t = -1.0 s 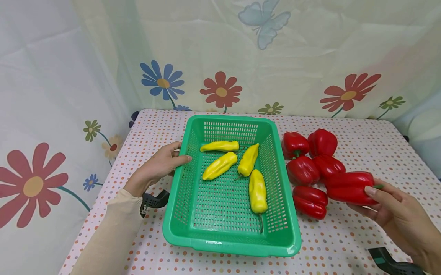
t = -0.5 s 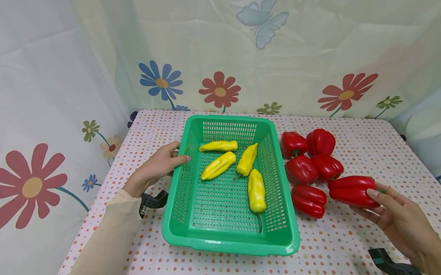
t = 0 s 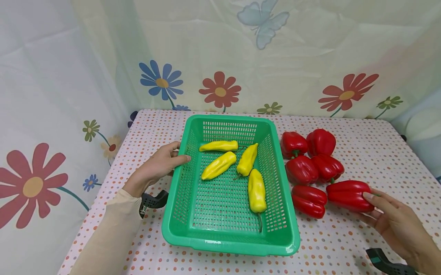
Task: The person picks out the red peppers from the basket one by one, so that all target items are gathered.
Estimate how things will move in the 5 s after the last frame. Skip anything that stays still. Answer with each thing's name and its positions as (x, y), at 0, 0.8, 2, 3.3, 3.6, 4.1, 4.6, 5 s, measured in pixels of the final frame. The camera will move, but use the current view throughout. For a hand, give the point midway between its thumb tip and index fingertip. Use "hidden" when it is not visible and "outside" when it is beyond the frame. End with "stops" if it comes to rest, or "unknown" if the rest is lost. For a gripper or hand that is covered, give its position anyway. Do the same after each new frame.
right hand: (371, 189) (365, 190) (369, 191) (373, 190) (375, 189) (378, 187) (385, 183) (393, 177)

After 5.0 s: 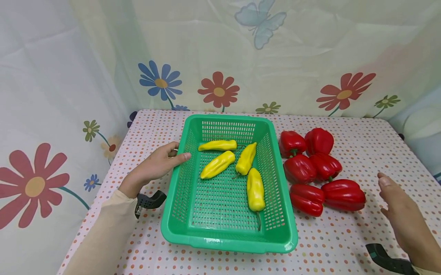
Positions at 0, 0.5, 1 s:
left hand: (198, 152) (192, 142) (191, 132)
right hand: (390, 176) (396, 170) (381, 156)

